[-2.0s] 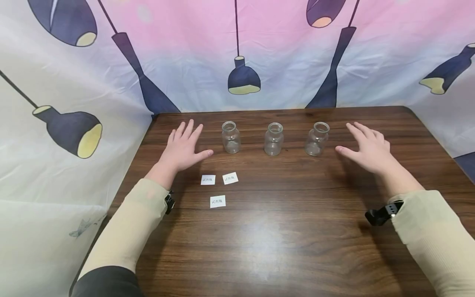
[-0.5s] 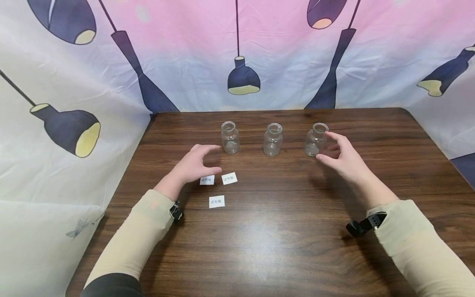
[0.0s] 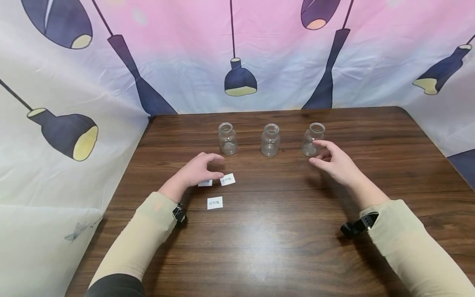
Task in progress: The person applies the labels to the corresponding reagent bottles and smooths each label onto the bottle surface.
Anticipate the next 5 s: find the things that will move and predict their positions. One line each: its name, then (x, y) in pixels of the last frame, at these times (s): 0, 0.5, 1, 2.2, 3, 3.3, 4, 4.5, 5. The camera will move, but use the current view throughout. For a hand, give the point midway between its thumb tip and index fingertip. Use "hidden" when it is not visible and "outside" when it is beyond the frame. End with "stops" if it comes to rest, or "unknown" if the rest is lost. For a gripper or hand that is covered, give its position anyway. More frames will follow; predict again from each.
white printed label: (228, 179) (228, 179) (228, 179) (228, 176) (238, 163) (244, 160) (256, 157) (262, 159) (265, 159)
left hand: (217, 168) (219, 173) (222, 180) (222, 178) (233, 164) (239, 161) (250, 158) (256, 159) (259, 160)
right hand: (307, 151) (301, 154) (297, 154) (294, 158) (281, 157) (275, 158) (264, 158) stops

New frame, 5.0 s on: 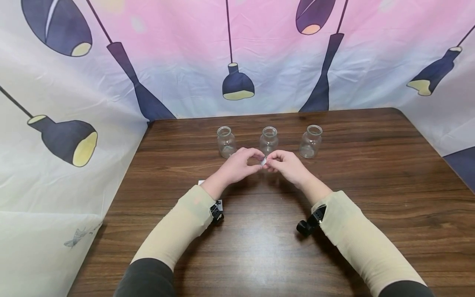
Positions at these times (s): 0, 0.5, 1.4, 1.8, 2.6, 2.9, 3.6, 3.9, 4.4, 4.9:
white printed label: (263, 162) (266, 161) (265, 162) (265, 161) (262, 159) (262, 159) (257, 160) (253, 159) (249, 159) (247, 158)
white label backing paper: hidden hidden hidden hidden (271, 160) (272, 161) (276, 167) (279, 170) (281, 179) (280, 180)
left hand: (257, 162) (260, 162) (258, 161) (256, 161) (250, 160) (249, 160) (242, 159) (239, 158) (235, 158) (233, 157)
right hand: (261, 162) (262, 163) (262, 163) (264, 164) (271, 163) (275, 163) (279, 168) (281, 171) (286, 178) (286, 175)

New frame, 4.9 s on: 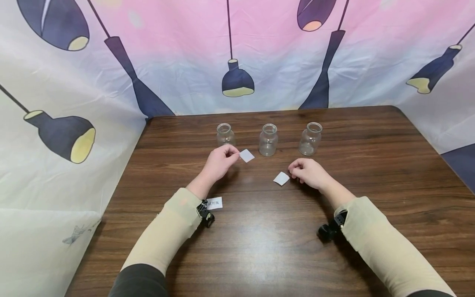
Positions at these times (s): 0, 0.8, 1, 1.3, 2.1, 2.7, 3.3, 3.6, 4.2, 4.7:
white printed label: (247, 156) (242, 152) (243, 151) (242, 151) (238, 149) (237, 151) (230, 152) (228, 151) stops
left hand: (233, 155) (228, 152) (230, 152) (231, 152) (234, 156) (224, 151) (218, 151) (216, 151) stops
right hand: (285, 172) (253, 154) (243, 153) (239, 152) (237, 151) (237, 151) (230, 151) (227, 151) stops

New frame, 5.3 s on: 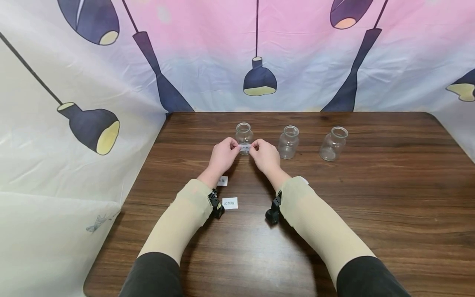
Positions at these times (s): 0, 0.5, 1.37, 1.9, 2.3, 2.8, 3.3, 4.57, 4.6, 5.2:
left hand: (233, 146) (229, 143) (232, 138) (230, 139) (232, 141) (230, 140) (231, 139) (226, 145) (226, 145) (223, 153)
right hand: (246, 148) (246, 147) (244, 139) (245, 139) (244, 142) (244, 142) (244, 141) (247, 143) (247, 143) (247, 151)

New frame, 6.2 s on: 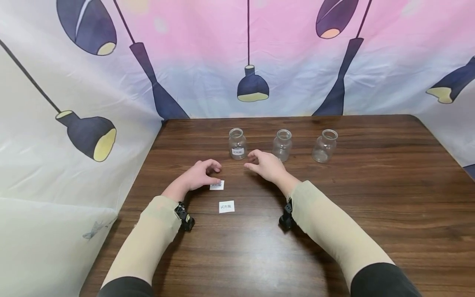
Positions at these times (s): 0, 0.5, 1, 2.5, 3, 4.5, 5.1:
white printed label: (217, 186) (217, 186) (217, 181) (242, 165) (251, 160) hidden hidden
left hand: (214, 175) (212, 182) (213, 180) (238, 164) (248, 160) (260, 159) (261, 158)
right hand: (240, 161) (242, 162) (244, 162) (245, 159) (251, 161) (261, 159) (262, 160)

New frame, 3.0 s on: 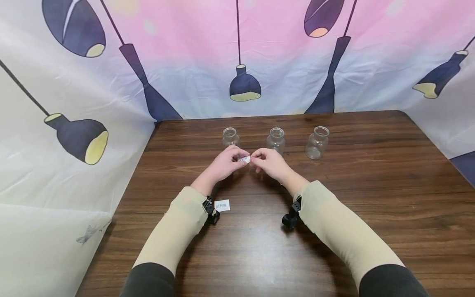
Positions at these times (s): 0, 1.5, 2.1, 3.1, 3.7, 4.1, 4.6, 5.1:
white printed label: (245, 159) hidden hidden (263, 155) (262, 155) stops
white label backing paper: hidden hidden hidden hidden (269, 155) (272, 155) (278, 158) (281, 165)
left hand: (242, 159) (254, 157) (255, 156) (253, 156) (249, 156) stops
right hand: (245, 159) (255, 158) (255, 158) (263, 159) (269, 159) (274, 159) (279, 161) (283, 168)

